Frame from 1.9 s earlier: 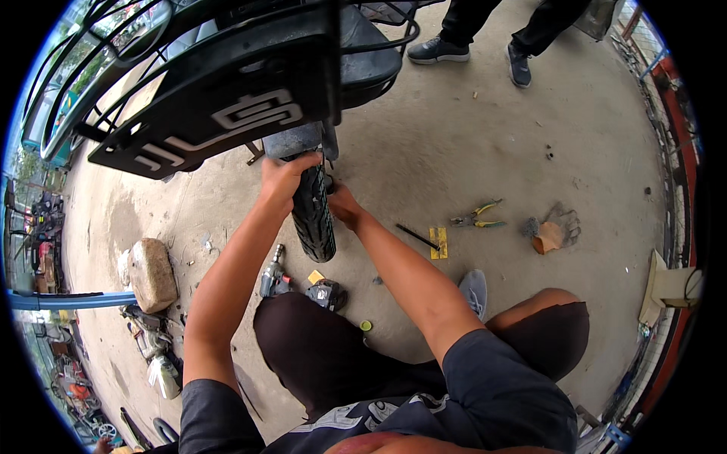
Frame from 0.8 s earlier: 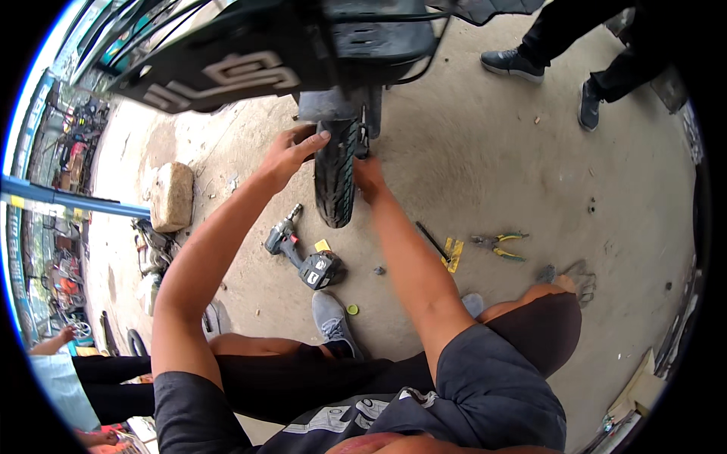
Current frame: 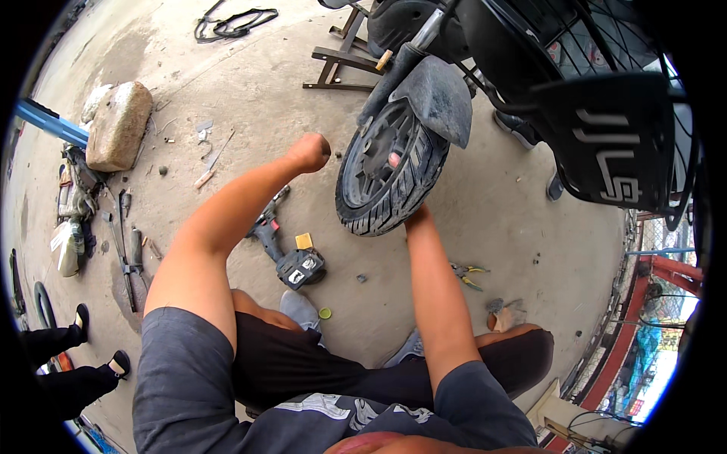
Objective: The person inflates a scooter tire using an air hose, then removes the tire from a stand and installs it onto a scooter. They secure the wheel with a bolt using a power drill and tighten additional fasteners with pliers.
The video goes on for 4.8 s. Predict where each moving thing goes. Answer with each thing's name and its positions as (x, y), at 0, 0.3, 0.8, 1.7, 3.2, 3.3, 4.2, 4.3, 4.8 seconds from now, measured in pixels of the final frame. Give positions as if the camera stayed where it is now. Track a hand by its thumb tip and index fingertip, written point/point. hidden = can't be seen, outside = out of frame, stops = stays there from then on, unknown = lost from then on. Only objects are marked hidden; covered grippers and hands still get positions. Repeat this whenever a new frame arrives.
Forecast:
scooter wheel with black tire: (390, 168) (392, 172) (391, 172) (384, 171) (345, 163) (341, 164) (349, 161) (354, 163) (358, 158)
scooter steering assembly with black basket: (574, 96) (588, 110) (592, 125) (542, 94) outside outside (301, 0) outside outside
small metal axle spacer: (326, 149) (339, 143) (341, 141) (352, 145) hidden hidden hidden hidden hidden
left hand: (323, 156)/(327, 156) (335, 156)/(336, 153) (340, 150)/(341, 147) (354, 142)/(353, 142) (326, 121)/(343, 129) (325, 124)/(338, 132) (335, 126)/(346, 132) (351, 128)/(363, 135) (365, 126)/(371, 131)
right hand: (393, 157)/(395, 137) (395, 158)/(404, 137) (393, 161)/(400, 143) (388, 161)/(378, 146) (383, 157)/(368, 147) stops

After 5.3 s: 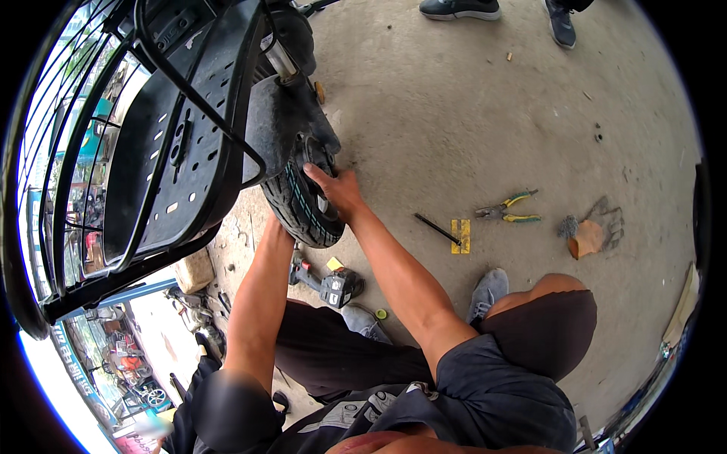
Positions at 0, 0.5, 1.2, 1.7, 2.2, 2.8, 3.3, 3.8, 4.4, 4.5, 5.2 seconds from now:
scooter steering assembly with black basket: (165, 153) (165, 150) (159, 141) (165, 125) (189, 109) (174, 124) (185, 136) (200, 139) (203, 135) (201, 134) (195, 130)
long black axle bolt: (437, 229) (437, 229) (437, 229) (437, 229) (421, 212) (362, 160) (356, 150) (340, 156) stops
left hand: (290, 165)/(302, 159) (291, 166)/(309, 158) (290, 168)/(305, 155) (288, 160)/(308, 148) (298, 148)/(318, 138) (293, 149)/(314, 140) (291, 151)/(311, 142) (290, 151)/(310, 143) (293, 144)/(312, 137) stops
right hand: (309, 168)/(315, 174) (306, 169)/(314, 172) (303, 172)/(314, 170) (427, 207)/(429, 198) (432, 216)/(437, 212) (380, 157)/(380, 155) (373, 141)/(374, 144) (342, 139)/(344, 147) (343, 148)/(352, 157) stops

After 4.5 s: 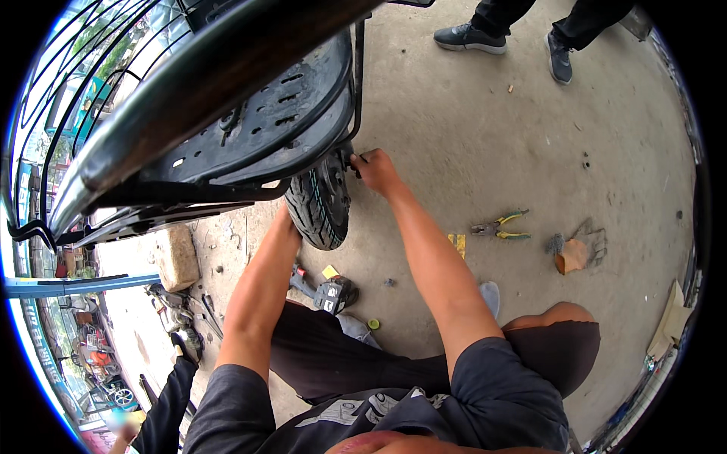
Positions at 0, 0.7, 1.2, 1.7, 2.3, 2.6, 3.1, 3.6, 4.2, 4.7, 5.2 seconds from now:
scooter wheel with black tire: (317, 195) (317, 194) (320, 192) (322, 189) (330, 187) (331, 187) (331, 192) (339, 187) (326, 192) (316, 193) (314, 193)
scooter steering assembly with black basket: (216, 125) (211, 120) (228, 108) (249, 83) (271, 71) (270, 71) (286, 74) (312, 64) (265, 88) (215, 98) (201, 103)
yellow and green pliers: (499, 227) (499, 227) (499, 227) (497, 226) (405, 216) (369, 205) (361, 201) (349, 202) (352, 203) (359, 202) (360, 207)
left hand: (307, 148)/(325, 144) (308, 150)/(326, 147) (314, 151)/(332, 149) (312, 158)/(329, 155) (316, 158)/(330, 159) (315, 158)/(330, 158) (315, 161)/(331, 162) (316, 160)/(328, 160) (316, 159)/(335, 158) (309, 158)/(326, 156) (310, 164)/(323, 162)
right hand: (351, 157)/(356, 168) (354, 160)/(357, 170) (448, 186)/(457, 182) (498, 230)/(502, 225) (415, 198)/(418, 203) (371, 202)/(374, 198) (366, 201)/(368, 193) (362, 204)/(363, 199) (361, 195)/(359, 195) (358, 209)/(359, 202) (354, 201)/(355, 204)

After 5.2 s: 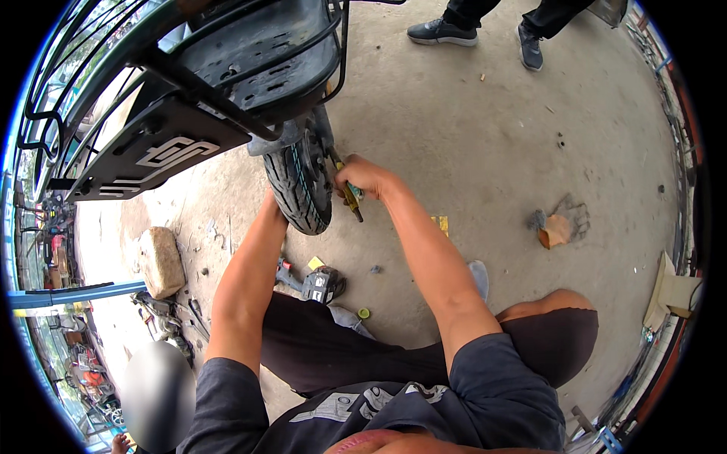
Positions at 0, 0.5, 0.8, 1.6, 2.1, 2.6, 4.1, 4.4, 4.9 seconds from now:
scooter steering assembly with black basket: (187, 96) (179, 92) (180, 90) (190, 93) (194, 92) (216, 83) (210, 38) (215, 39) (213, 49)
yellow and green pliers: (346, 185) (344, 184) (346, 186) (348, 182) (380, 187) hidden (383, 215) stops
left hand: (294, 155)/(307, 152) (293, 151)/(308, 149) (295, 152)/(309, 150) (294, 147)/(309, 146) (294, 146)/(310, 145) (303, 150)/(317, 149) (303, 190)/(300, 186) (299, 190)/(298, 188) (298, 198)/(298, 193)
right hand: (339, 186)/(340, 189) (341, 195)/(342, 189) (340, 187)/(341, 186) (347, 189)/(350, 184) (371, 192)/(379, 183) (286, 203)/(296, 144) (305, 190)/(314, 149) stops

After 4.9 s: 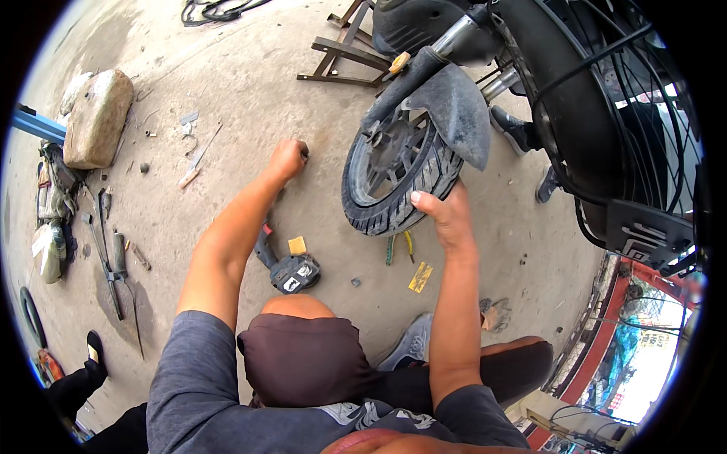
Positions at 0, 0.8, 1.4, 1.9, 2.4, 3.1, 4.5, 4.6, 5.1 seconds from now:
small metal axle nut: (304, 152) (309, 151) (354, 130) (359, 129) (360, 130) (361, 129) hidden hidden hidden
metal wrench socket: hidden hidden hidden hidden hidden hidden (274, 186) (277, 184) (320, 132)
left hand: (302, 159)/(306, 154) (311, 157)/(309, 148) (348, 127)/(351, 125) (355, 127)/(358, 124) (358, 126)/(359, 128) (359, 126)/(356, 132) (272, 193)/(266, 186) (275, 190)/(271, 183) (318, 143)/(318, 130)

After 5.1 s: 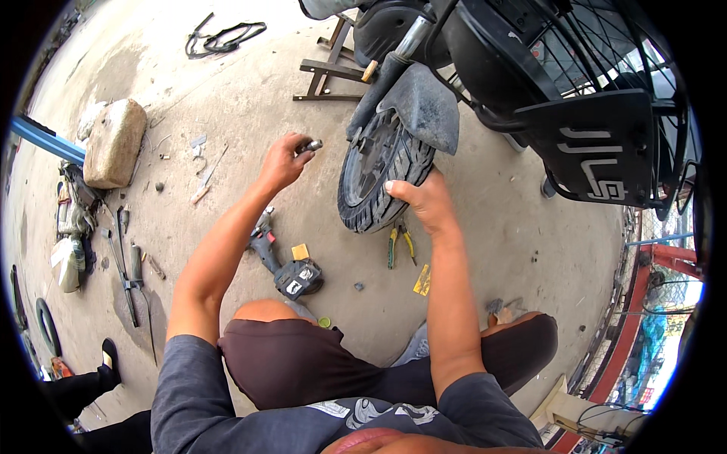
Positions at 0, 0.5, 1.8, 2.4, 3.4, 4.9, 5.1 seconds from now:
scooter steering assembly with black basket: (574, 91) (564, 96) (541, 102) (539, 100) (539, 100) (539, 100) (547, 103)
metal wrench socket: (312, 145) (335, 137) stops
left hand: (311, 155)/(310, 143) (330, 143)/(334, 134) (329, 130)/(331, 127) (326, 134)/(330, 122) (325, 129)/(326, 112) (325, 130)/(326, 124) (325, 127)/(325, 121)

